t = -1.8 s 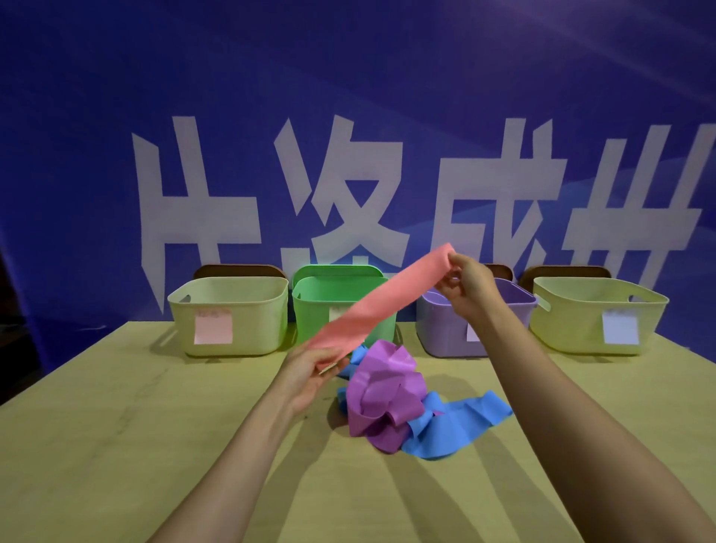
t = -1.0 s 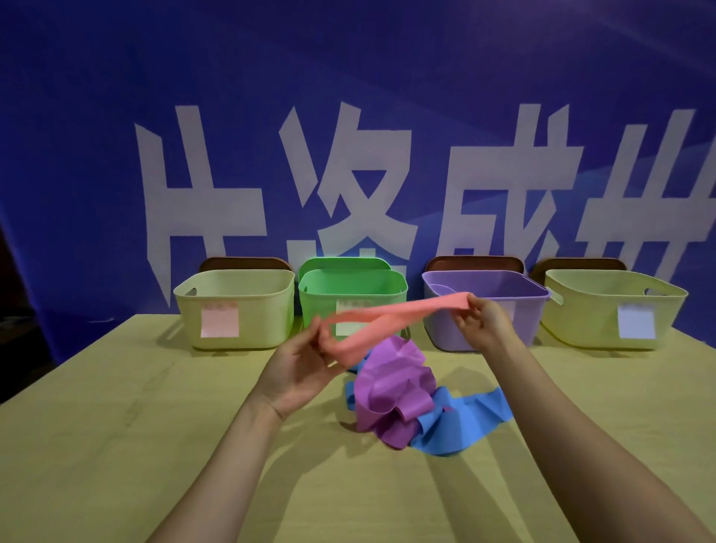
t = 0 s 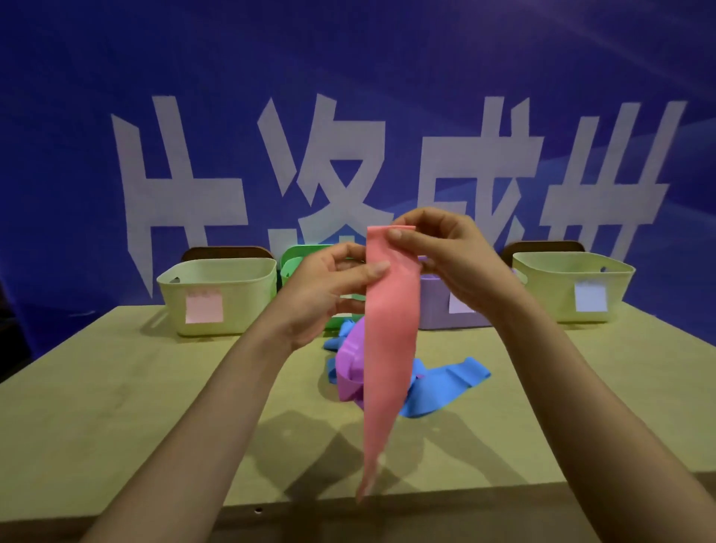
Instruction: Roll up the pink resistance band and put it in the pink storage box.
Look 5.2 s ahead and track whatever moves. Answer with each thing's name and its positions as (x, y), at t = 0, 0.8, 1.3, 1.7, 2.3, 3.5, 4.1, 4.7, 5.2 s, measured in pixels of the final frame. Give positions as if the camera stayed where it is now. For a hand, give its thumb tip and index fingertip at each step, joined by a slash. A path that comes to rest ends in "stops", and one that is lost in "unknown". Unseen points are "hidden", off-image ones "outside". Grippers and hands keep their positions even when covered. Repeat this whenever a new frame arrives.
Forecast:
pink resistance band: (390, 336) (370, 422) (370, 410) (370, 411) (369, 408) (370, 400) (366, 399) stops
left hand: (385, 264)/(387, 258) (357, 335)/(359, 331) (362, 331)/(363, 329) (357, 326)/(362, 326) (358, 331)/(360, 327) stops
right hand: (390, 233)/(388, 233) (361, 328)/(358, 328) (370, 326)/(365, 320) (368, 329)/(360, 324) (371, 331)/(368, 328) (371, 333)/(370, 328) (367, 331)/(368, 327) (369, 339)/(370, 332) (369, 330)/(364, 332)

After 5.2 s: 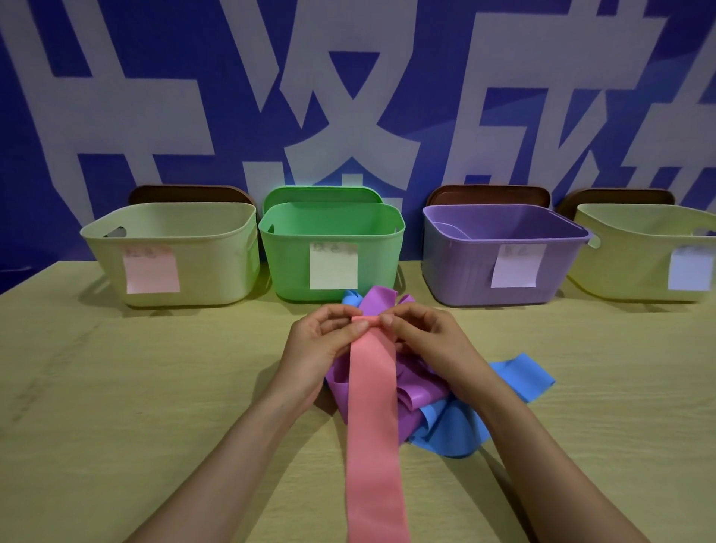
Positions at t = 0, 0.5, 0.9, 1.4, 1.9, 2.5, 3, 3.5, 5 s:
pink resistance band: (373, 425) (371, 425) (371, 421) (376, 409) (368, 395) (364, 385) (371, 372) (370, 363) (380, 344)
right hand: (383, 319)/(376, 321) (380, 336)/(375, 318) (385, 317)/(382, 318) (385, 331)/(384, 316) (384, 315)/(377, 323) (379, 320)/(378, 312) (384, 326)/(384, 314) (382, 325)/(384, 306) (388, 315)/(389, 311)

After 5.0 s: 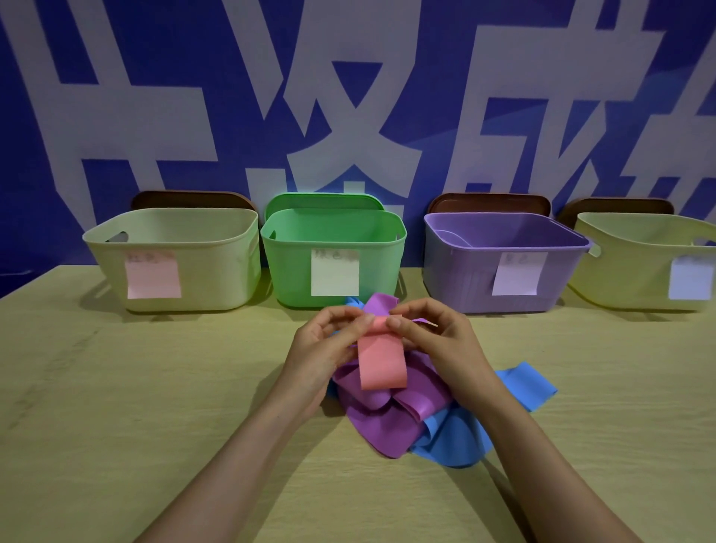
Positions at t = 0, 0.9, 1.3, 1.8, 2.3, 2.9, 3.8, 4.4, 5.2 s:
pink resistance band: (381, 352) (381, 336) (380, 328) (375, 322) (383, 322) (356, 294) (189, 151) (186, 257) (186, 271)
left hand: (369, 319)/(365, 312) (380, 334)/(369, 306) (375, 340)/(364, 308) (370, 329)/(362, 308) (372, 326)/(365, 308) (352, 297)/(344, 280) (183, 152)/(190, 163) (154, 245)/(164, 256) (161, 264)/(171, 276)
right hand: (390, 322)/(391, 318) (396, 312)/(387, 319) (390, 326)/(389, 314) (406, 300)/(383, 305) (388, 324)/(385, 313) (373, 275)/(372, 273) (189, 146)/(194, 144) (187, 258)/(185, 253) (184, 266)/(190, 278)

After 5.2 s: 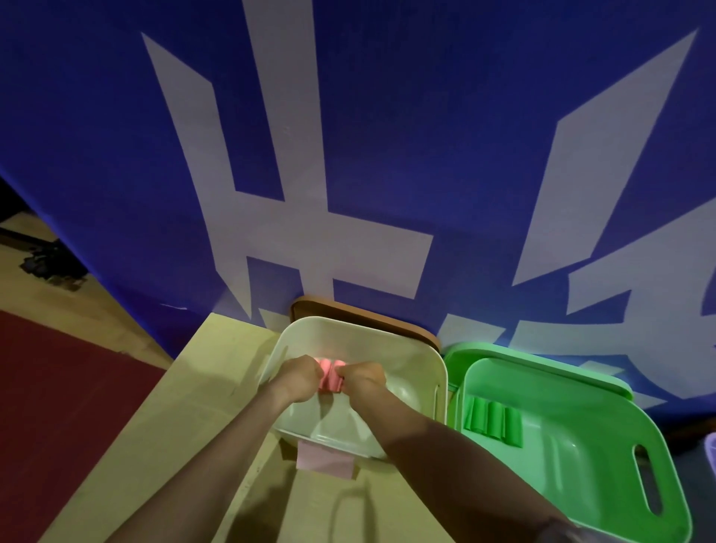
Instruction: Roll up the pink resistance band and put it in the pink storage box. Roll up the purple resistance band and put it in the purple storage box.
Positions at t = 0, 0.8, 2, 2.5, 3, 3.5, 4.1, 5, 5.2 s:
left hand: (314, 369)/(320, 373) (314, 357)/(328, 355) outside outside outside outside outside outside outside
right hand: (335, 372)/(339, 381) (364, 360)/(366, 360) outside outside outside outside outside outside outside

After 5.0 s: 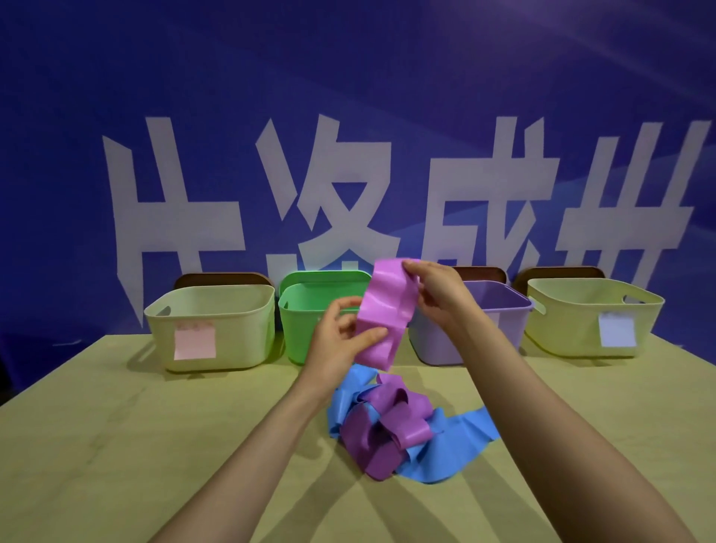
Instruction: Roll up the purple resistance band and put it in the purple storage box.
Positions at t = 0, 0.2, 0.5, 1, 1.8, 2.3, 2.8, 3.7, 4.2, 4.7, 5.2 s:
purple resistance band: (386, 311) (384, 309) (358, 329) (358, 371) (386, 377) (383, 386) (391, 393) (369, 493) (367, 473) (364, 477) (359, 468)
left hand: (385, 333)/(366, 300) (361, 293)/(358, 283) (356, 264)/(359, 265) (360, 280)/(350, 267) (382, 388)/(390, 370) (359, 337)/(381, 337) (368, 295)/(366, 298) (354, 385)/(354, 384) (356, 375)/(364, 374) (353, 374)/(361, 377) (359, 384)/(368, 373)
right hand: (403, 263)/(399, 265) (402, 294)/(397, 302) (394, 284)/(395, 320) (363, 293)/(359, 291) (397, 280)/(390, 298) (388, 286)/(395, 283) (389, 291)/(389, 283) (360, 382)/(363, 381) (370, 375)/(362, 371) (368, 374)/(361, 371) (376, 361)/(359, 352)

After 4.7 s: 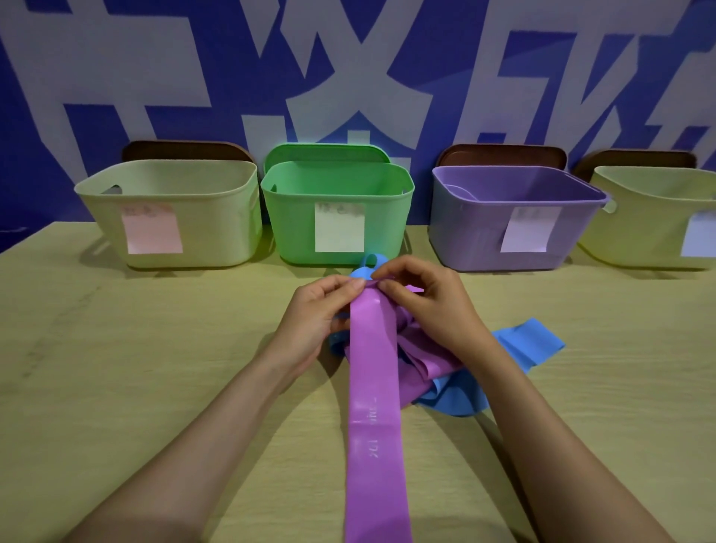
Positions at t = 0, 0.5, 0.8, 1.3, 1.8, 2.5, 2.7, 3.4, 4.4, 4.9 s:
purple resistance band: (375, 409) (368, 400) (370, 419) (401, 492) (380, 449) (380, 409) (381, 413) (380, 410) (378, 410) (376, 404)
left hand: (363, 281)/(373, 286) (371, 295)/(384, 281) (377, 306)/(390, 294) (435, 312)/(447, 258) (375, 305)/(375, 300) (367, 297)/(375, 291) (365, 292)/(375, 290) (369, 293)/(376, 284) (368, 297)/(367, 288) (386, 321)/(377, 304)
right hand: (383, 283)/(374, 278) (397, 266)/(374, 252) (383, 286)/(382, 283) (447, 258)/(451, 244) (390, 295)/(389, 286) (387, 291)/(375, 286) (386, 291)/(371, 288) (385, 288)/(380, 289) (378, 302)/(376, 287) (385, 284)/(385, 282)

